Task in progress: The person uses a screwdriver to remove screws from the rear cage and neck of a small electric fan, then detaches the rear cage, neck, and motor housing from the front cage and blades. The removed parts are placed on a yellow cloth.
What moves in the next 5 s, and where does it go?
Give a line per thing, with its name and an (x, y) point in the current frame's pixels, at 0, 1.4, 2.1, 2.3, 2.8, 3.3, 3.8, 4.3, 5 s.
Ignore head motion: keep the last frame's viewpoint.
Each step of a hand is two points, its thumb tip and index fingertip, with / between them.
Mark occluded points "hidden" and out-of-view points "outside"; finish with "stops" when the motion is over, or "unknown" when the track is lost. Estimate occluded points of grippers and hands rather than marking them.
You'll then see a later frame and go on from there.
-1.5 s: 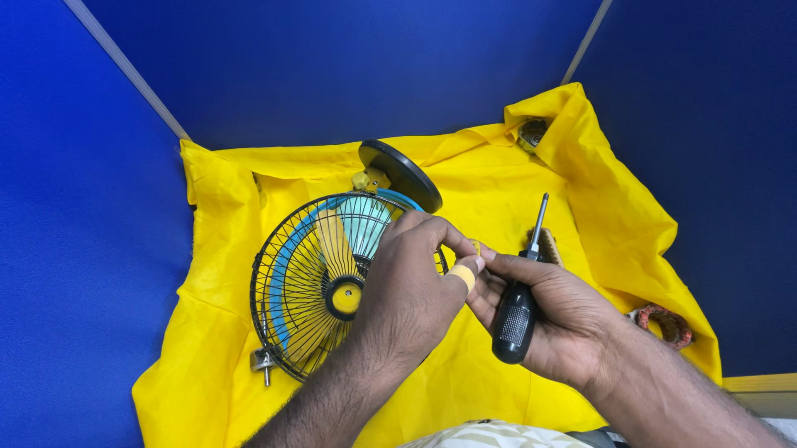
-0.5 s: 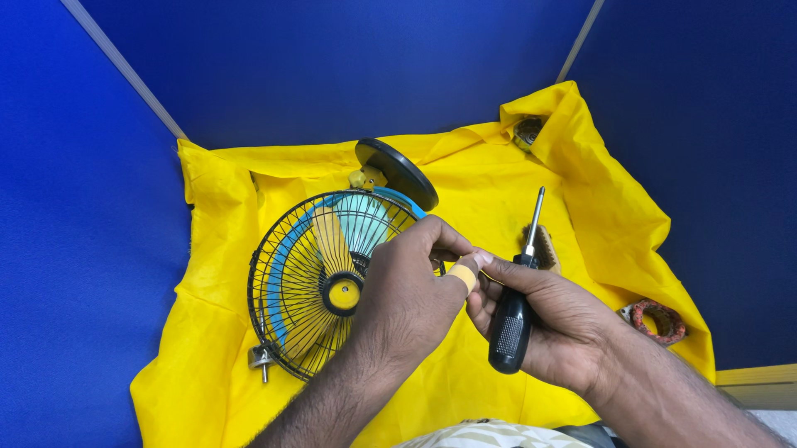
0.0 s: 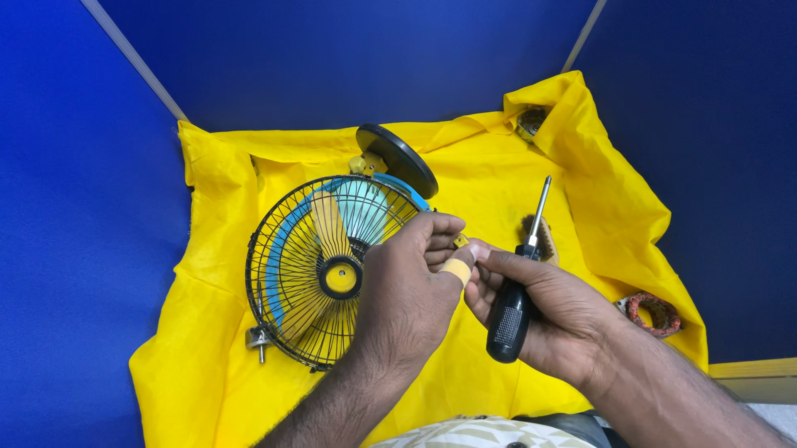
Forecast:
black-handled screwdriver: (518, 284) (507, 285) (541, 277) (504, 286) (473, 252) (451, 257) (500, 256) (547, 273) (546, 289)
black wire fan cage with blades: (340, 275) (340, 275) (340, 275) (340, 275) (340, 275) (328, 288) (370, 280) (429, 281) (433, 276)
small yellow clip with screws: (461, 241) (467, 289) (504, 275) hidden hidden hidden hidden hidden hidden
left hand: (467, 251)/(458, 227) (458, 272)/(453, 288) (268, 324)/(277, 308) (239, 337)/(241, 331) (263, 334)/(254, 338) (293, 314)/(265, 320) (329, 300)/(310, 314) (383, 301)/(342, 314) (381, 286)/(331, 284)
right hand: (485, 246)/(472, 252) (467, 288)/(458, 290) (519, 283)/(519, 278) (476, 289)/(470, 289) (443, 248)/(443, 238) (428, 239)/(412, 243) (479, 237)/(464, 242) (526, 254)/(510, 255) (527, 271)/(511, 271)

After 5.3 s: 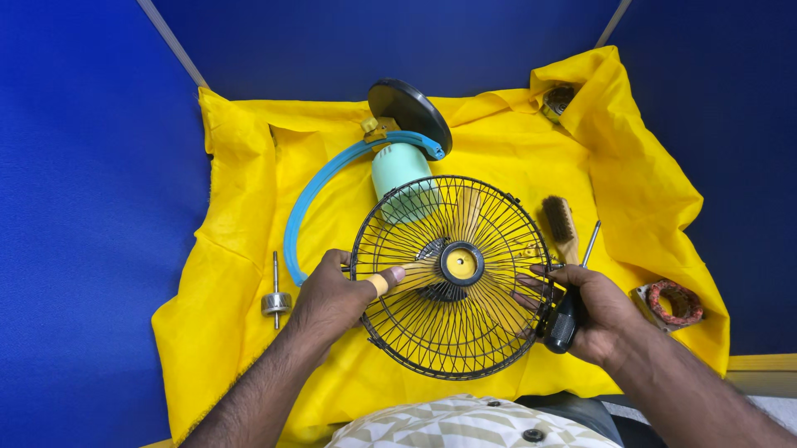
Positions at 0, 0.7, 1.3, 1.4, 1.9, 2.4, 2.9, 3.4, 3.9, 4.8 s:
black-handled screwdriver: (572, 294) (585, 292) (587, 289) (586, 288) (586, 285) (589, 279) (586, 286) (578, 288) (578, 290) (577, 283)
mint green motor housing: (403, 180) (403, 180) (406, 179) (401, 180) (336, 200) (343, 227) stops
fan stand with blue arc and black base: (392, 127) (392, 127) (392, 127) (392, 127) (392, 127) (392, 127) (403, 140) (396, 133) (381, 125) (334, 116)
yellow knob bolt: (370, 124) (370, 124) (370, 124) (370, 124) (370, 124) (370, 124) (382, 140) (374, 133) (361, 122) (312, 121)
left hand: (401, 275)/(359, 266) (374, 220)/(334, 228) (424, 178)/(407, 191) (416, 182)/(400, 192) (358, 234)/(295, 196) (325, 283)/(289, 240) (319, 293)/(277, 274) (301, 280)/(274, 262) (270, 241)/(277, 241) (325, 252)/(334, 257)
right hand: (555, 274)/(537, 271) (566, 267)/(552, 264) (560, 268)/(547, 258) (562, 269)/(548, 261) (566, 271)/(550, 261) (564, 266)/(553, 254) (562, 266)/(548, 259) (555, 262)/(543, 260) (555, 262)/(542, 260) (557, 257)/(543, 253)

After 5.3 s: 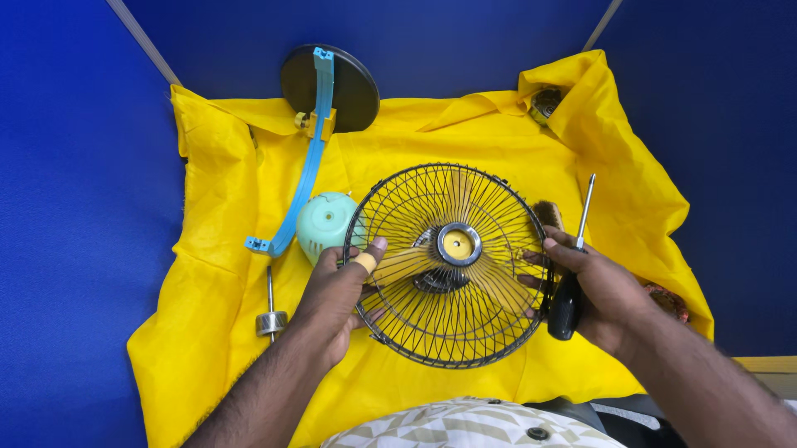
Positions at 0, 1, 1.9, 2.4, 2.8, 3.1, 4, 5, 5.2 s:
black-handled screwdriver: (573, 266) (594, 233) (611, 235) (581, 239) (557, 239) (543, 194) (528, 194) (503, 214) (458, 243)
black wire fan cage with blades: (455, 253) (466, 223) stops
mint green motor housing: (329, 228) (323, 227) (314, 236) stops
fan stand with blue arc and black base: (324, 116) (324, 116) (324, 116) (317, 123) (313, 70) (383, 63) (451, 160) (342, 204) (343, 215)
yellow knob bolt: (301, 119) (301, 119) (301, 119) (295, 130) (282, 80) (346, 78) (410, 172) hidden hidden
left hand: (380, 242)/(366, 252) (350, 246)/(346, 242) (248, 268)/(218, 290) (227, 241)/(238, 246) (211, 237)/(225, 234) (208, 258)/(241, 262) (317, 256)/(334, 263) (305, 198)/(309, 193) (310, 208)/(312, 201)
right hand: (551, 238)/(538, 233) (568, 218)/(563, 209) (576, 222)/(574, 229) (547, 230)/(545, 232) (521, 227)/(518, 230) (499, 186)/(505, 175) (484, 166)/(496, 176) (502, 202)/(472, 178) (471, 253)/(463, 234)

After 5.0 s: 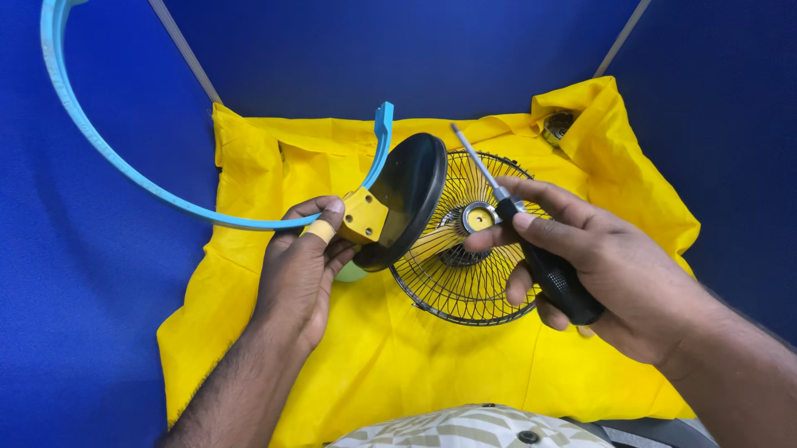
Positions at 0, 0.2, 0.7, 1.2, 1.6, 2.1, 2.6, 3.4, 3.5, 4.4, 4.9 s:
black-handled screwdriver: (521, 224) (477, 252) (468, 259) (506, 237) (533, 188) (457, 189) (450, 200) (455, 203) (514, 179) (553, 319) (485, 310)
fan stand with blue arc and black base: (369, 214) (369, 224) (370, 220) (350, 210) (343, 241) (371, 233) (389, 235) (383, 237) (372, 236) (361, 247) (386, 242)
yellow knob bolt: hidden hidden hidden hidden (361, 209) (402, 206) (421, 218) (416, 217) (404, 216) (386, 224) (415, 217)
left hand: (335, 208)/(338, 205) (339, 217)/(341, 212) (343, 217)/(343, 199) (314, 201)/(308, 188) (314, 206)/(333, 200) (363, 171)/(375, 192) (392, 200)/(381, 219) (382, 207)/(387, 237) (371, 206)/(378, 233) (351, 220)/(354, 241) (380, 209)/(382, 225)
right hand: (520, 213)/(491, 192) (490, 261)/(481, 245) (487, 261)/(467, 252) (509, 246)/(508, 261) (507, 197)/(506, 211) (420, 188)/(423, 216) (417, 203)/(422, 229) (445, 198)/(448, 211) (515, 200)/(514, 182) (553, 293)/(573, 286) (481, 178)/(473, 188)

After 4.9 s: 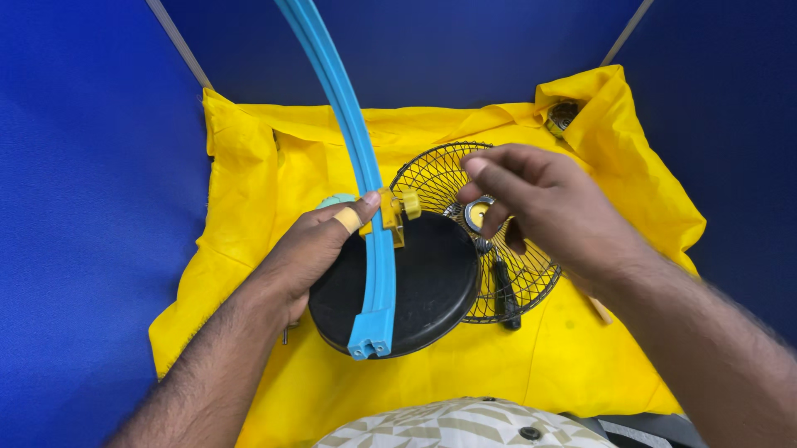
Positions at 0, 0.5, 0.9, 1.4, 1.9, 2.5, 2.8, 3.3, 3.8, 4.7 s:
yellow knob bolt: (411, 205) (421, 214) (417, 202) (409, 192) (405, 199) (423, 201) (419, 209) (421, 211) (426, 204) (427, 219)
left hand: (375, 197)/(377, 214) (385, 202)/(390, 232) (380, 200)/(387, 231) (373, 187)/(380, 220) (370, 191)/(378, 221) (383, 188)/(392, 223) (384, 193)/(387, 225) (383, 191)/(390, 230) (389, 189)/(393, 229) (393, 195)/(387, 238)
right hand: (479, 165)/(470, 175) (419, 200)/(413, 227) (414, 214)/(419, 216) (404, 198)/(423, 212) (400, 187)/(418, 216) (416, 225)/(428, 200) (413, 191)/(422, 228) (411, 232)/(428, 203) (412, 218)/(419, 209) (422, 202)/(422, 209)

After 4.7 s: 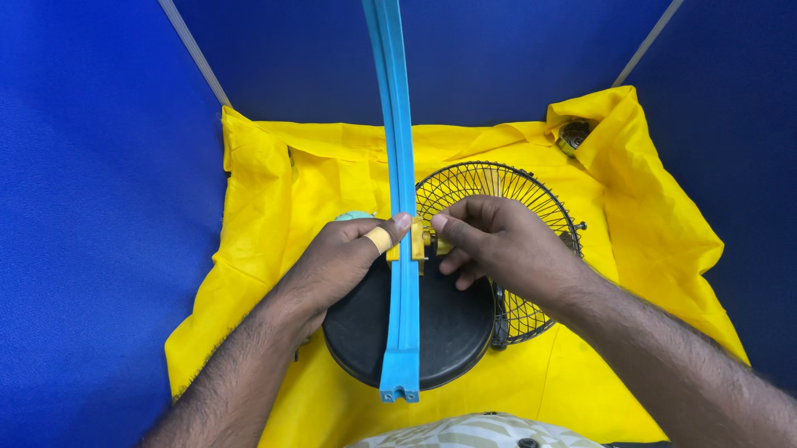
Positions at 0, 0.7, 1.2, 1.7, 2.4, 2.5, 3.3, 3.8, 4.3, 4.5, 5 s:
fan stand with blue arc and black base: (405, 256) (405, 255) (410, 259) (409, 257) (411, 259) (411, 260) (407, 259) (407, 259) (389, 263) stops
yellow knob bolt: (441, 240) (442, 240) (443, 242) (444, 242) (447, 246) (448, 246) (444, 235) (455, 230) (555, 228) (596, 238) (600, 269)
left hand: (407, 217)/(401, 259) (403, 221)/(408, 260) (407, 224)/(405, 264) (406, 222)/(407, 262) (409, 225)/(408, 264) (408, 227)/(407, 264) (405, 223)/(405, 262) (404, 224)/(404, 263) (380, 229)/(388, 257) (381, 229)/(388, 256) (387, 228)/(390, 255)
right hand: (436, 224)/(435, 230) (444, 226)/(444, 226) (437, 232)/(430, 235) (439, 224)/(434, 228) (444, 230)/(437, 231) (443, 229)/(438, 233) (439, 236)/(427, 220) (452, 234)/(444, 221) (564, 213)/(554, 221) (612, 230)/(603, 232) (640, 276)/(629, 281)

